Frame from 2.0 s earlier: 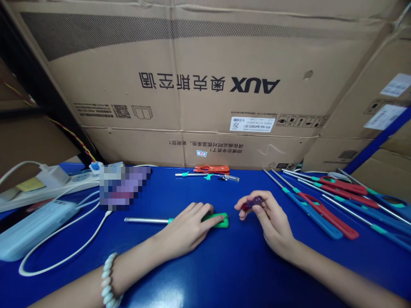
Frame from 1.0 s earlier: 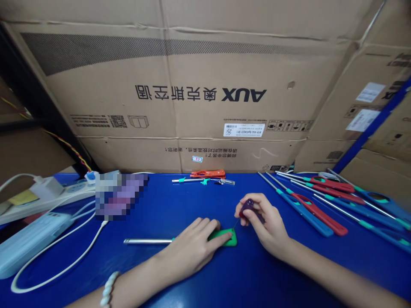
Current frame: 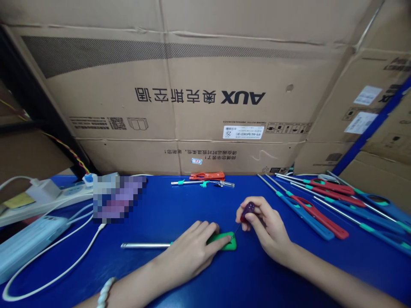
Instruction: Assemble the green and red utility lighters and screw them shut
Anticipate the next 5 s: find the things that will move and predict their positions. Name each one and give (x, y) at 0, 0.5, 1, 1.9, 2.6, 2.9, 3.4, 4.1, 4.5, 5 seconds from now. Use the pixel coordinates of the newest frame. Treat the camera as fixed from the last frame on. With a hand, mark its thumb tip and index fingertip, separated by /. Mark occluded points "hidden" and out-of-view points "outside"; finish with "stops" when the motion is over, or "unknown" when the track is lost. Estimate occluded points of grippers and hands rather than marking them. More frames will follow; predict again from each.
small purple-handled screwdriver: (245, 214) (244, 215) (244, 217) (239, 218) (240, 216) (240, 216) (240, 218) (241, 216) (241, 218) (238, 225)
right hand: (247, 212)/(243, 209) (246, 214)/(241, 211) (241, 218)/(240, 202) (242, 217)/(229, 207) (243, 214)/(228, 202) (242, 215)/(228, 204) (240, 218)/(227, 207) (239, 218)/(230, 212) (239, 220)/(229, 208) (240, 224)/(228, 213)

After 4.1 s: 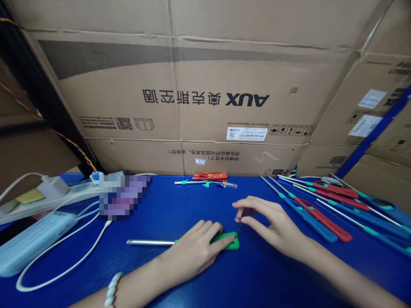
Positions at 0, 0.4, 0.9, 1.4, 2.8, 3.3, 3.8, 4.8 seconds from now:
green utility lighter: (220, 238) (219, 237) (219, 237) (219, 238) (219, 237) (209, 238) (225, 241) (291, 206)
small purple-handled screwdriver: (245, 216) (245, 217) (242, 224) (243, 222) (245, 223) (261, 231) (275, 239) hidden
left hand: (218, 247)/(235, 238) (219, 245)/(235, 239) (219, 245)/(235, 239) (220, 245)/(236, 239) (220, 246)/(235, 239) (218, 251)/(231, 247) (219, 261)/(229, 260) (213, 247)/(223, 248)
right hand: (243, 217)/(234, 211) (243, 220)/(233, 208) (244, 223)/(232, 213) (247, 218)/(233, 213) (239, 227)/(241, 227) (238, 222)/(233, 228) (230, 249)/(231, 243) (275, 191)/(269, 186)

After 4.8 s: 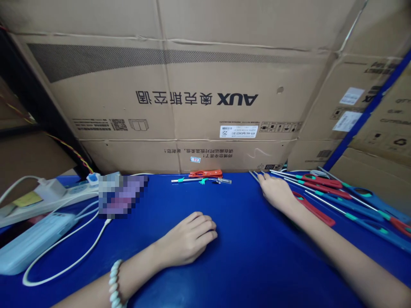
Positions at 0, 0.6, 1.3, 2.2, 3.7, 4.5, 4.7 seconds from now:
green utility lighter: (280, 198) (285, 208) stops
small purple-handled screwdriver: hidden hidden (242, 185) (255, 190) stops
red lighter casing half: (205, 172) (205, 172) (205, 172) (205, 172) (209, 169) (211, 161) (208, 168)
red lighter casing half: (205, 175) (205, 175) (205, 175) (205, 175) (205, 175) (206, 190) (208, 203)
metal lighter tube with teal trigger and wires: (196, 180) (196, 180) (196, 180) (196, 180) (198, 179) (191, 199) (188, 215)
small clear gas cartridge: (225, 181) (225, 181) (225, 181) (225, 181) (225, 181) (228, 194) (230, 198)
left hand: (208, 237)/(218, 238) (207, 234)/(216, 234) (204, 227)/(213, 227) (203, 228)/(212, 227) (214, 202)/(220, 193) (225, 211)/(223, 193) (229, 233)/(227, 209)
right hand: (265, 184)/(260, 180) (236, 204)/(233, 208) (242, 195)/(238, 197) (215, 180)/(212, 173) (225, 171)/(222, 172) (228, 166)/(227, 168) (227, 171)/(226, 173)

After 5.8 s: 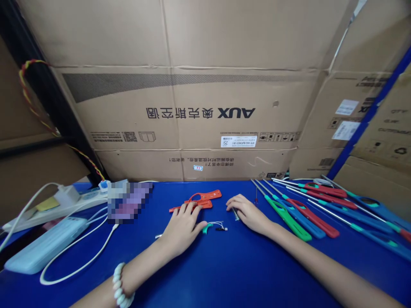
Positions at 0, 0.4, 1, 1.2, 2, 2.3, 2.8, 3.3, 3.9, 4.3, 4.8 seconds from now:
red lighter casing half: (204, 196) (204, 196) (204, 196) (204, 196) (204, 196) (204, 196) (204, 196) (211, 195) (208, 204) (203, 205) (203, 205)
red lighter casing half: (195, 205) (206, 211) stops
small clear gas cartridge: (236, 214) (233, 217) (235, 223) (236, 223) (236, 223) (234, 222) (232, 222) (233, 221) (233, 221) (232, 219) (231, 212)
left hand: (206, 220)/(203, 208) (211, 230)/(211, 226) (218, 226)/(218, 228) (227, 228)/(223, 233) (217, 220)/(215, 228) (215, 223)/(218, 226) (216, 226)/(217, 231) (212, 196)/(214, 199) (215, 200)/(216, 207) (218, 202)/(216, 207) (221, 208)/(218, 210)
right hand: (238, 209)/(227, 214) (238, 215)/(231, 220) (238, 223)/(236, 225) (240, 225)/(238, 225) (241, 224)/(238, 224) (238, 224)/(234, 224) (236, 224)/(233, 225) (236, 224)/(233, 225) (236, 225)/(233, 225) (234, 222)/(234, 223) (231, 215)/(231, 214)

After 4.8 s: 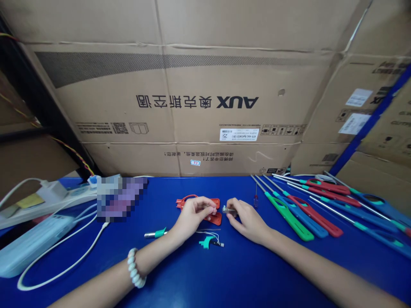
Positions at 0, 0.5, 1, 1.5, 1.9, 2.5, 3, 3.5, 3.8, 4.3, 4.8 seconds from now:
small clear gas cartridge: (229, 210) (230, 222) (233, 225) (228, 219) (227, 218) (227, 221) (227, 221) (226, 222) (226, 221) (231, 210) (231, 211)
left hand: (219, 207)/(215, 209) (227, 220)/(219, 217) (226, 219)/(225, 226) (222, 218)/(219, 228) (221, 218)/(220, 229) (220, 218)/(219, 231) (220, 219)/(219, 232) (221, 220)/(218, 233) (222, 219)/(220, 231) (218, 228)/(218, 231) (217, 219)/(217, 225)
right hand: (230, 214)/(229, 213) (225, 221)/(222, 218) (227, 220)/(223, 222) (226, 222)/(223, 222) (225, 221)/(223, 221) (224, 221)/(228, 223) (224, 222)/(229, 225) (224, 222)/(229, 225) (223, 221)/(228, 225) (227, 211)/(231, 212) (227, 212)/(230, 213)

